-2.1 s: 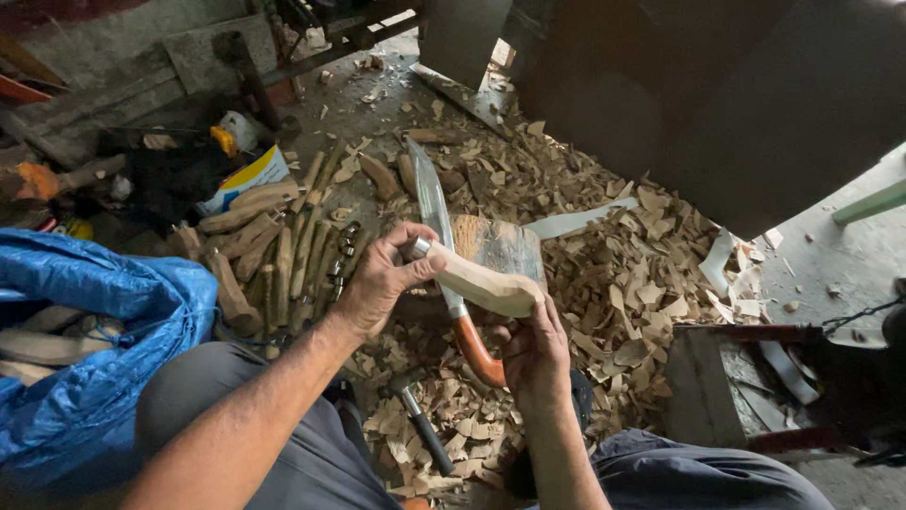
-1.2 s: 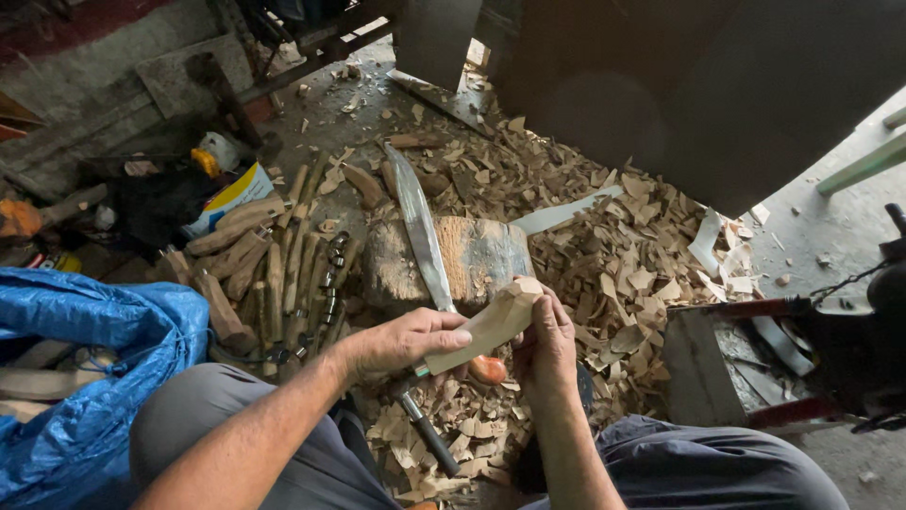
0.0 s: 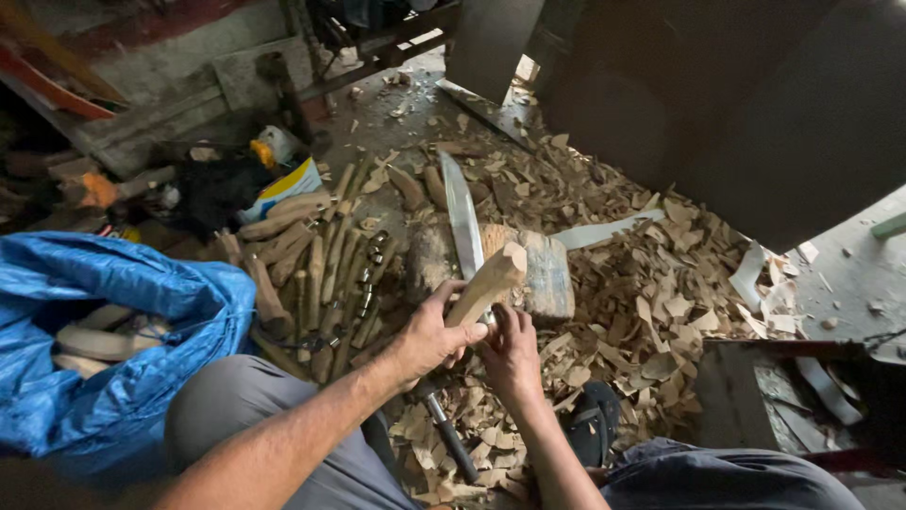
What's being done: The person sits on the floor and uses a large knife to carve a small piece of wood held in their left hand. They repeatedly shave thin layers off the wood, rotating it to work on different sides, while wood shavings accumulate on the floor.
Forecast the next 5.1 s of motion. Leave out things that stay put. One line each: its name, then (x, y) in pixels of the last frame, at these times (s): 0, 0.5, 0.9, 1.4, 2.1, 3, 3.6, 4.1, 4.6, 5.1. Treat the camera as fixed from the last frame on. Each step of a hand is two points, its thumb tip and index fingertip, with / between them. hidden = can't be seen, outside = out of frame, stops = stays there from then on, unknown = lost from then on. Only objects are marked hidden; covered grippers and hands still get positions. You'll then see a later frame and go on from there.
pale curved wooden handle blank: (480, 290) (444, 273) (438, 269) (440, 290) (443, 297) (442, 293) (439, 295) (442, 303) (446, 310) (436, 282)
large knife with orange-brown handle: (469, 251) (490, 284) (527, 262) (529, 256) (465, 267) (455, 276) (463, 274) (458, 291) (471, 294) (468, 266)
left hand: (483, 330)/(473, 293) (453, 306)/(442, 293) (445, 303)/(436, 300) (434, 310)/(424, 299) (422, 312)/(422, 307) (424, 316)/(425, 305) (420, 310)/(423, 306) (420, 319)/(422, 317) (419, 310)/(422, 301) (417, 303)/(416, 296)
right hand: (485, 337)/(499, 303) (480, 347)/(483, 338) (512, 332)/(504, 338) (518, 325)/(512, 327) (503, 336)/(493, 328) (484, 321)/(483, 330) (499, 324)/(496, 336) (488, 353)/(485, 364) (493, 353)/(495, 365) (495, 327)/(494, 328)

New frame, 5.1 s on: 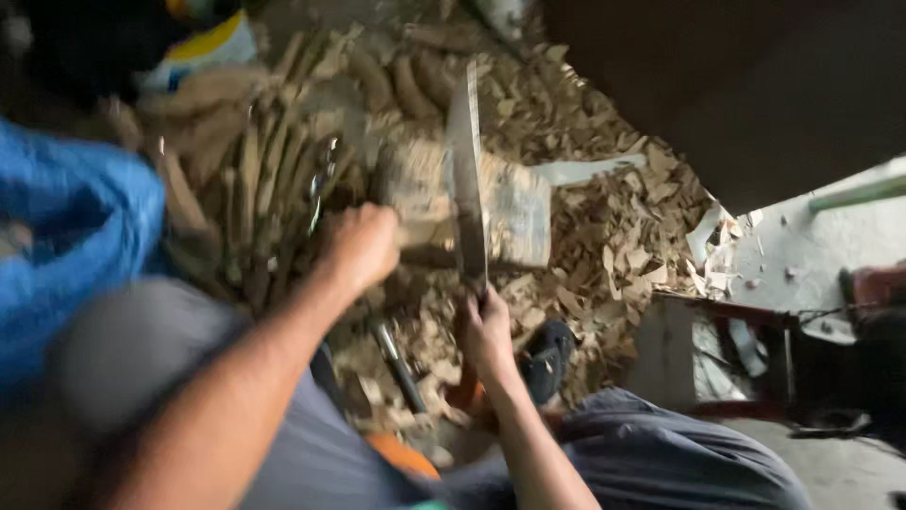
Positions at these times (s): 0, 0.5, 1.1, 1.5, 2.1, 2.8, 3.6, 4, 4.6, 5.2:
pale curved wooden handle blank: (413, 234) (411, 257) (417, 241) (411, 256) (411, 250) (410, 236) (414, 234) (412, 257) (416, 243) (414, 258)
large knife with orange-brown handle: (471, 234) (465, 253) (470, 245) (450, 265) (475, 262) (468, 261) (583, 229) (490, 247) (552, 238) (459, 279)
right hand: (471, 293)/(468, 291) (461, 310)/(451, 310) (463, 306)/(456, 309) (451, 303)/(444, 314) (464, 312)/(461, 320) (460, 316)/(455, 328) (523, 300)/(512, 308) (494, 303)/(486, 312) (523, 302)/(512, 318) (450, 316)/(441, 334)

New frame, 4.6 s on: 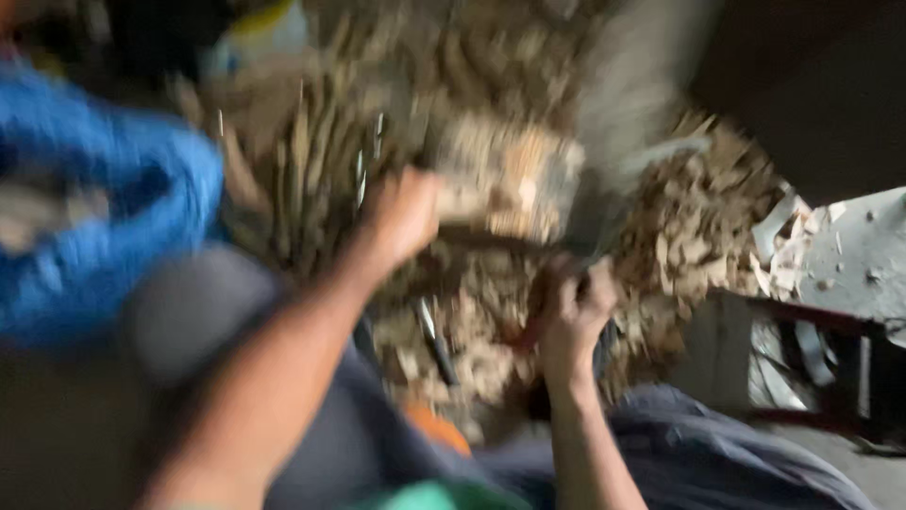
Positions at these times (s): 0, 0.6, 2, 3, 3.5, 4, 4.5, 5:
pale curved wooden handle blank: (456, 201) (454, 217) (466, 211) (461, 226) (459, 228) (454, 211) (451, 214) (449, 202)
large knife with orange-brown handle: (606, 198) (500, 240) (623, 181) (507, 242) (503, 235) (546, 207) (507, 216) (517, 208)
left hand: (421, 206)/(429, 203) (424, 217)/(432, 215) (439, 230)/(437, 211) (434, 229)/(434, 226) (435, 234)/(436, 208) (444, 234)/(438, 211) (434, 210)/(437, 192) (438, 227)/(433, 208)
right hand: (569, 266)/(556, 282) (490, 278)/(480, 296) (569, 270)/(560, 268) (498, 276)/(495, 287) (482, 269)/(479, 283) (529, 267)/(522, 272) (491, 267)/(485, 275) (510, 255)/(495, 270)

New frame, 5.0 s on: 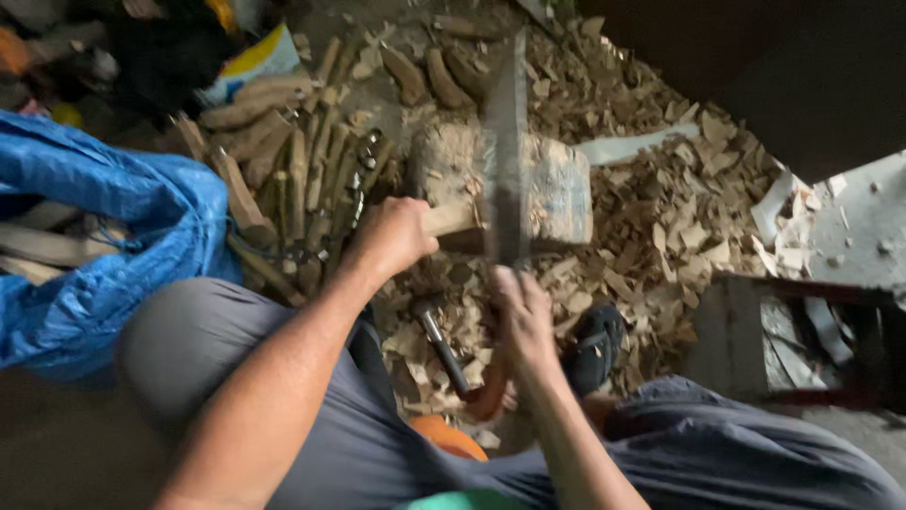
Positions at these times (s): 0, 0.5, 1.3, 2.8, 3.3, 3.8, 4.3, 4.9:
pale curved wooden handle blank: (444, 218) (448, 219) (446, 221) (447, 225) (446, 220) (461, 226) (461, 235) (454, 216)
large knife with orange-brown handle: (507, 220) (501, 228) (530, 214) (504, 229) (503, 226) (543, 206) (515, 235) (515, 212)
left hand: (435, 243)/(429, 225) (426, 233)/(424, 222) (431, 236)/(432, 214) (420, 230)/(425, 216) (419, 220)/(427, 215) (428, 219)/(431, 219) (431, 223)/(434, 224) (429, 242)/(433, 222)
right hand: (503, 267)/(490, 282) (491, 280)/(488, 296) (526, 282)/(517, 291) (493, 275)/(488, 288) (491, 275)/(492, 292) (527, 278)/(522, 282) (504, 290)/(500, 298) (511, 270)/(509, 282)

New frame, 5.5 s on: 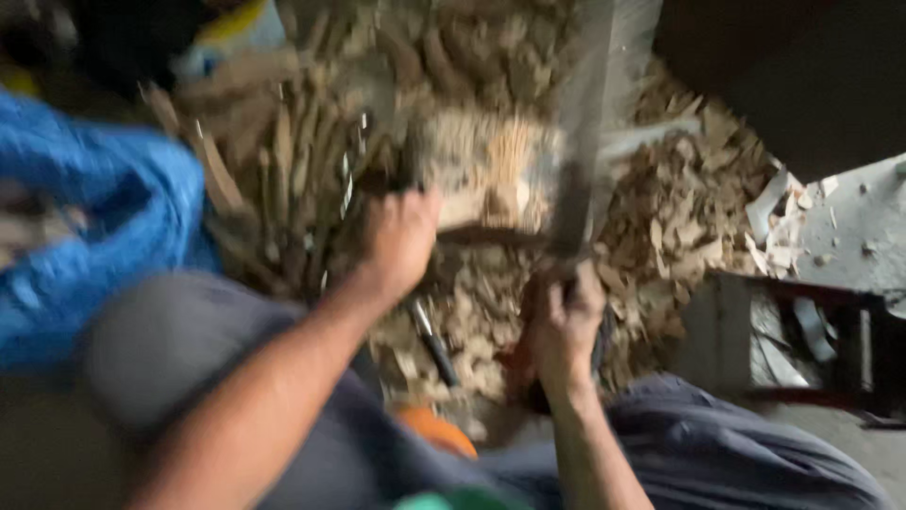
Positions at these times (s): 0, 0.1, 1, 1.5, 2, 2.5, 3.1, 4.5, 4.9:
pale curved wooden handle blank: (456, 211) (457, 187) (463, 195) (459, 199) (458, 216) (460, 208) (458, 197) (495, 212) (490, 222)
large knife with orange-brown handle: (578, 191) (637, 181) (509, 218) (537, 195) (507, 224) (511, 214) (511, 207) (514, 194) (505, 212)
left hand: (420, 202)/(427, 200) (420, 195)/(425, 192) (421, 205)/(429, 193) (443, 221)/(432, 195) (430, 219)/(432, 202) (428, 212)/(432, 185) (429, 202)/(431, 188) (485, 228)/(495, 198) (492, 232)/(500, 193)
right hand: (547, 267)/(543, 275) (538, 265)/(540, 281) (492, 263)/(492, 285) (524, 256)/(516, 259) (493, 261)/(489, 278) (494, 264)/(494, 279) (493, 255)/(490, 276) (515, 264)/(512, 262) (498, 278)/(495, 262)

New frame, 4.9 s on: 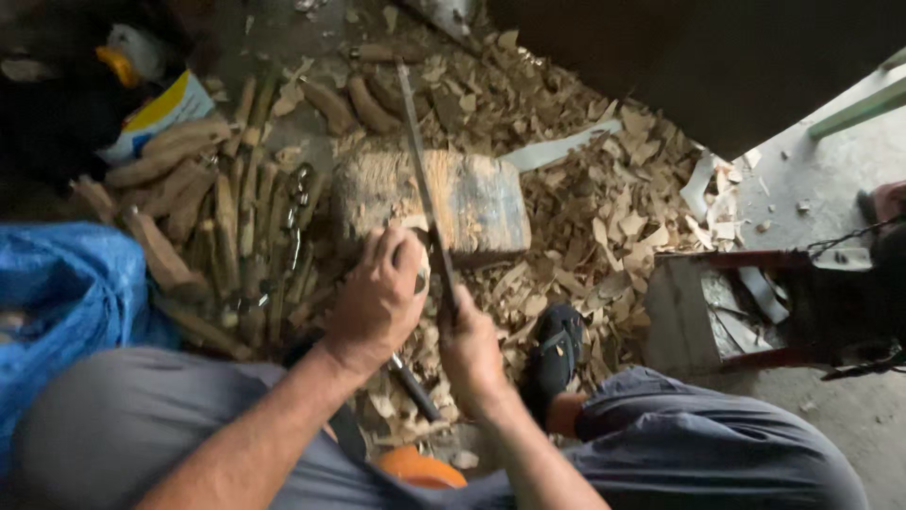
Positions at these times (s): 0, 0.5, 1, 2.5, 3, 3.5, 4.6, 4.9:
pale curved wooden handle blank: (416, 255) (419, 247) (416, 231) (410, 222) (410, 222) (412, 234) (390, 210) (392, 207)
large knife with orange-brown handle: (437, 241) (446, 229) (444, 224) (471, 208) (474, 199) (450, 219) (450, 215) (427, 220)
left hand: (422, 264)/(417, 226) (409, 268)/(418, 238) (415, 253)/(424, 233) (416, 239)/(400, 208) (418, 237)/(397, 209) (418, 245)/(404, 220) (400, 218)/(372, 181) (406, 221)/(379, 182)
right hand: (443, 305)/(437, 290) (458, 300)/(454, 295) (455, 299)/(457, 293) (470, 290)/(467, 283) (482, 268)/(473, 292) (449, 286)/(448, 281) (458, 280)/(457, 275) (441, 276)/(443, 270)

